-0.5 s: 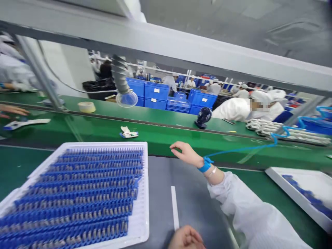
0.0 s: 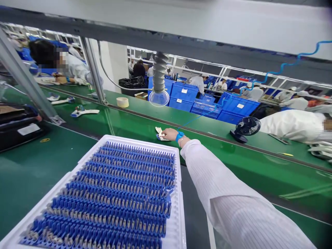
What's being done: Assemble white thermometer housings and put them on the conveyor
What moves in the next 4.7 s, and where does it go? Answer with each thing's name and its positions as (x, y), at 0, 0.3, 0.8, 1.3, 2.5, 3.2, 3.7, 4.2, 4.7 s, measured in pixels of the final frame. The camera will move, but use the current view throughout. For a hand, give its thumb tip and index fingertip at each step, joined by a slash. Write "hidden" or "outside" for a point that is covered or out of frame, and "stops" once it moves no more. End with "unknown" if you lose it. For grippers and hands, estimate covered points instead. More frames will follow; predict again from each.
white thermometer housing with blue display: (161, 133) (178, 140) outside outside outside outside outside outside outside
right hand: (162, 138)/(163, 136) (181, 141)/(185, 144) outside outside outside outside outside outside outside

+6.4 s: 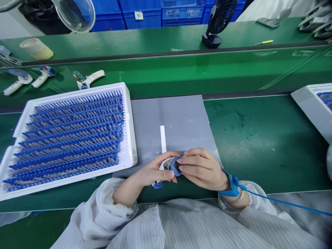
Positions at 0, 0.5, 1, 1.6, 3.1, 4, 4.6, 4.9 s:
white thermometer housing with blue display: (169, 169) (166, 167) (168, 148) (168, 149) (176, 161) (179, 152) (267, 142) (267, 142)
left hand: (174, 175)/(181, 158) (174, 174)/(181, 158) (180, 168)/(175, 151) (175, 163)/(177, 152) (182, 174)/(177, 151) (186, 175)/(174, 144) (189, 183)/(190, 158) (193, 170)/(195, 155)
right hand: (184, 170)/(180, 171) (184, 169)/(181, 171) (185, 161)/(182, 163) (186, 164)/(185, 168) (185, 157)/(180, 151) (195, 151)/(194, 148) (193, 133)/(183, 131) (220, 115)/(216, 110)

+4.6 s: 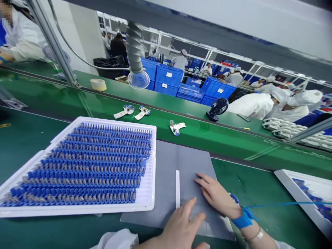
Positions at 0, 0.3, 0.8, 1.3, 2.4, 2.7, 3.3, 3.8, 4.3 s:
white thermometer housing with blue display: (177, 127) (177, 127) (188, 130) (175, 184) (188, 233) (188, 232) (188, 233) (186, 224) (186, 220)
left hand: outside/(204, 216) (207, 234)/(206, 213) (192, 211)/(190, 190) (183, 192)/(172, 173) (201, 236)/(200, 214) (201, 235)/(201, 213) (206, 247)/(204, 224) (201, 232)/(199, 209) (205, 243)/(198, 208)
right hand: (205, 187)/(195, 182) (225, 176)/(220, 170) (180, 134)/(182, 134) (195, 213)/(190, 189) (206, 241)/(202, 227) (209, 241)/(206, 231) (213, 227)/(210, 231) (206, 222)/(204, 223) (206, 227)/(198, 225)

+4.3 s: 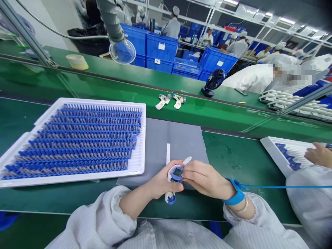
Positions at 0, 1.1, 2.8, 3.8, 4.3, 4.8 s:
white thermometer housing with blue display: (175, 179) (173, 178) (265, 159) stops
white thermometer housing with blue display: (179, 101) (179, 101) (194, 117) (172, 155) stops
white thermometer housing with blue display: (163, 101) (163, 101) (163, 101) (193, 124) (187, 123) (174, 117)
right hand: (186, 179)/(180, 178) (185, 180)/(178, 179) (190, 117)/(192, 118) (194, 131)/(197, 127) (179, 127)/(186, 125) (182, 120)/(183, 120)

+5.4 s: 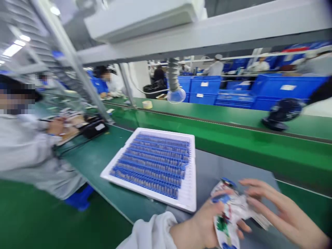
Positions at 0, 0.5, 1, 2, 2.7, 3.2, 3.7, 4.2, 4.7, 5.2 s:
white thermometer housing with blue display: (228, 220) (227, 227) (226, 236) (238, 242) (247, 231) (240, 222) (240, 220) (245, 221) outside outside
white thermometer housing with blue display: (226, 190) (226, 190) (226, 190) (226, 190) (226, 190) (226, 190) (226, 190) (226, 190) (226, 190) (234, 234)

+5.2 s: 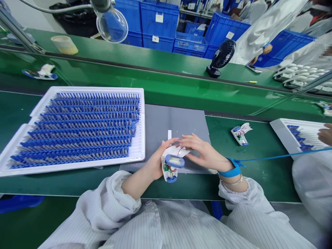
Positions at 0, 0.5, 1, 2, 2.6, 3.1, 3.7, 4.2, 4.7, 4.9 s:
white thermometer housing with blue display: (174, 160) (174, 154) (170, 172) stops
left hand: (165, 138)/(177, 139) (172, 149)/(179, 148) (175, 164)/(183, 156) (177, 163)/(185, 156) (181, 164)/(186, 158) (182, 166)/(183, 162) (183, 165)/(185, 160) stops
right hand: (187, 152)/(180, 145) (178, 169)/(171, 160) (182, 167)/(176, 162) (186, 162)/(186, 163) (186, 158)/(184, 161) stops

